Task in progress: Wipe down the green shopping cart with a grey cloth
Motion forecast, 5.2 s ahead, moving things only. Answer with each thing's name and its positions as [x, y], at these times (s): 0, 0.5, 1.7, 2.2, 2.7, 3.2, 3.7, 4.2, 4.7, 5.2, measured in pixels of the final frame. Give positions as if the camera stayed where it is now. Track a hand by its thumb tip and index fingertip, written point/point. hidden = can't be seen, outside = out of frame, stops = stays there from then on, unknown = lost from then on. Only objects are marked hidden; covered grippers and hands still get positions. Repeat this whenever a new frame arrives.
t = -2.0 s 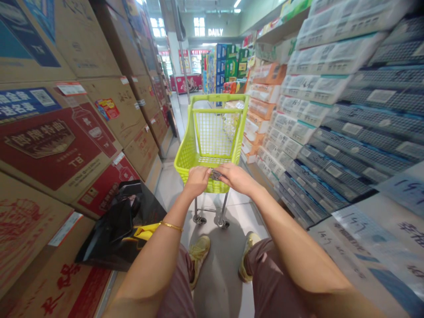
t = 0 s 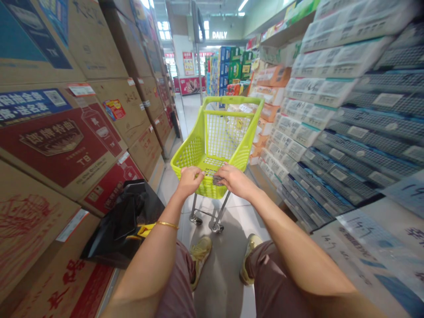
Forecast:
green shopping cart: [217, 147] [226, 149] [235, 156] stops
grey cloth: [218, 179] [205, 182] [214, 188] [211, 179] [214, 191] [214, 187] [210, 180] [213, 188] [208, 177] [225, 168]
right hand: [219, 180]/[213, 179] [205, 184]/[200, 180] [207, 198]/[205, 198] [202, 188]/[200, 187] [205, 200]/[206, 199] [206, 197]/[204, 196] [207, 185]/[202, 182] [207, 196]/[205, 195] [211, 181]/[203, 175] [228, 170]/[220, 165]

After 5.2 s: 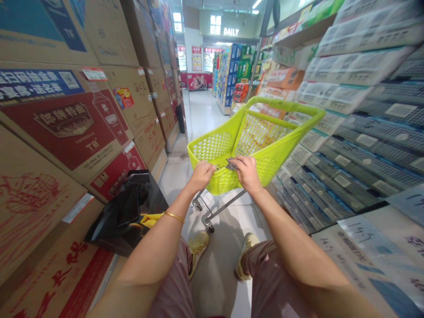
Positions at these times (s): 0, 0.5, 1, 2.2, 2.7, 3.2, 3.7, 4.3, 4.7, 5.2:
grey cloth: [232, 164] [220, 170] [217, 171] [210, 164] [230, 161] [216, 165] [207, 175] [207, 173] [207, 183] [204, 171]
left hand: [216, 166]/[208, 175] [216, 165]/[207, 175] [213, 166]/[207, 174] [204, 163]/[204, 170] [205, 163]/[204, 171] [204, 166]/[203, 173] [202, 165]/[203, 173] [203, 163]/[199, 172] [200, 161]/[195, 169] [199, 161]/[195, 169]
right hand: [234, 166]/[227, 161] [225, 170]/[217, 165] [218, 172]/[212, 167] [212, 167]/[209, 162] [234, 163]/[228, 158] [221, 168]/[213, 161] [208, 180]/[203, 177] [208, 173]/[203, 172] [203, 189]/[200, 189] [200, 175]/[198, 173]

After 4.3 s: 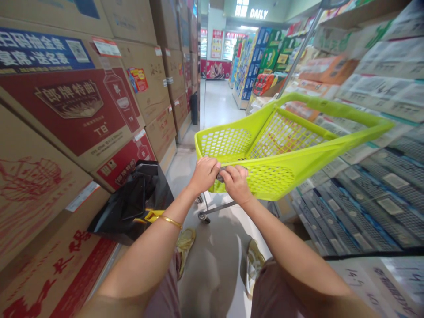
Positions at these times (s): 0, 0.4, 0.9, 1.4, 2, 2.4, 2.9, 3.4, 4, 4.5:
grey cloth: [222, 174] [220, 184] [220, 172] [213, 179] [213, 184] [222, 165] [220, 181] [218, 170] [218, 174] [218, 179]
left hand: [219, 163]/[214, 173] [217, 160]/[210, 170] [216, 161]/[210, 169] [208, 160]/[201, 168] [199, 157]/[193, 167] [214, 162]/[212, 167] [214, 161]/[213, 167] [213, 161]/[212, 167] [213, 161]/[212, 167] [212, 164]/[214, 158]
right hand: [224, 175]/[217, 172] [214, 191]/[211, 189] [215, 176]/[212, 173] [210, 182]/[208, 180] [208, 192]/[205, 190] [224, 172]/[219, 167] [217, 187]/[214, 186] [221, 172]/[216, 168] [218, 178]/[214, 175] [216, 185]/[212, 181]

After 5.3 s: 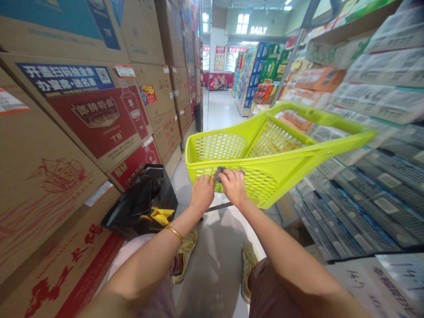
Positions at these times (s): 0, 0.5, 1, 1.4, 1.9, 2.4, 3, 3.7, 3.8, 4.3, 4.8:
grey cloth: [220, 173] [221, 167] [218, 185] [218, 186] [218, 179] [216, 183] [219, 187] [218, 166] [219, 166] [214, 159] [237, 158]
left hand: [212, 183]/[213, 179] [212, 179]/[213, 178] [211, 179]/[212, 179] [211, 178]/[211, 180] [211, 178]/[211, 182] [211, 178]/[211, 181] [211, 179]/[211, 182] [211, 178]/[211, 181] [212, 179]/[212, 182] [210, 161]/[212, 162] [214, 160]/[215, 164]
right hand: [222, 179]/[218, 175] [224, 170]/[220, 165] [216, 189]/[215, 188] [214, 190]/[213, 191] [217, 184]/[213, 181] [215, 185]/[213, 183] [214, 193]/[213, 191] [223, 169]/[217, 164] [223, 169]/[218, 164] [214, 163]/[212, 157] [242, 164]/[237, 155]

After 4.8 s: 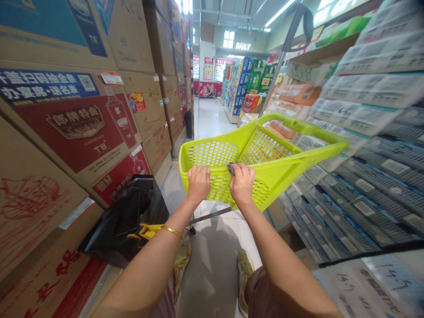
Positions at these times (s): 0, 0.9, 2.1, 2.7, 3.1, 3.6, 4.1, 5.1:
grey cloth: [231, 168] [230, 168] [216, 173] [241, 171] [222, 172] [244, 170] [221, 174] [222, 174]
left hand: [208, 171]/[209, 175] [209, 170]/[209, 175] [209, 171]/[213, 173] [217, 172]/[218, 176] stops
right hand: [235, 174]/[230, 165] [232, 175]/[228, 166] [219, 177]/[214, 169] [244, 177]/[240, 167] [226, 179]/[220, 169] [248, 177]/[243, 166] [225, 180]/[219, 169] [226, 180]/[220, 169]

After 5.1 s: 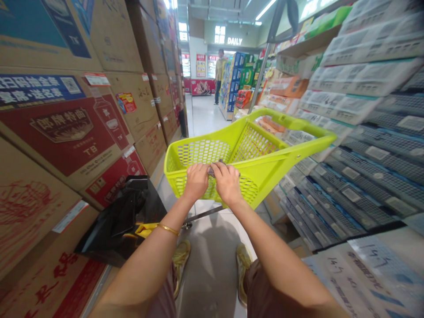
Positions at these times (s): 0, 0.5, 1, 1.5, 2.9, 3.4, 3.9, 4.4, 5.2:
grey cloth: [213, 170] [225, 170] [212, 188] [217, 174] [214, 175] [213, 193] [215, 176] [212, 194] [211, 193]
left hand: [207, 171]/[210, 171] [209, 175]/[212, 164] [202, 191]/[209, 180] [203, 195]/[206, 183] [203, 187]/[204, 183] [204, 185]/[205, 181] [203, 185]/[204, 183] stops
right hand: [217, 175]/[211, 165] [229, 176]/[222, 165] [214, 196]/[209, 192] [219, 182]/[212, 175] [215, 179]/[209, 174] [208, 201]/[208, 200] [215, 178]/[210, 174] [205, 202]/[205, 202] [206, 202]/[205, 201]

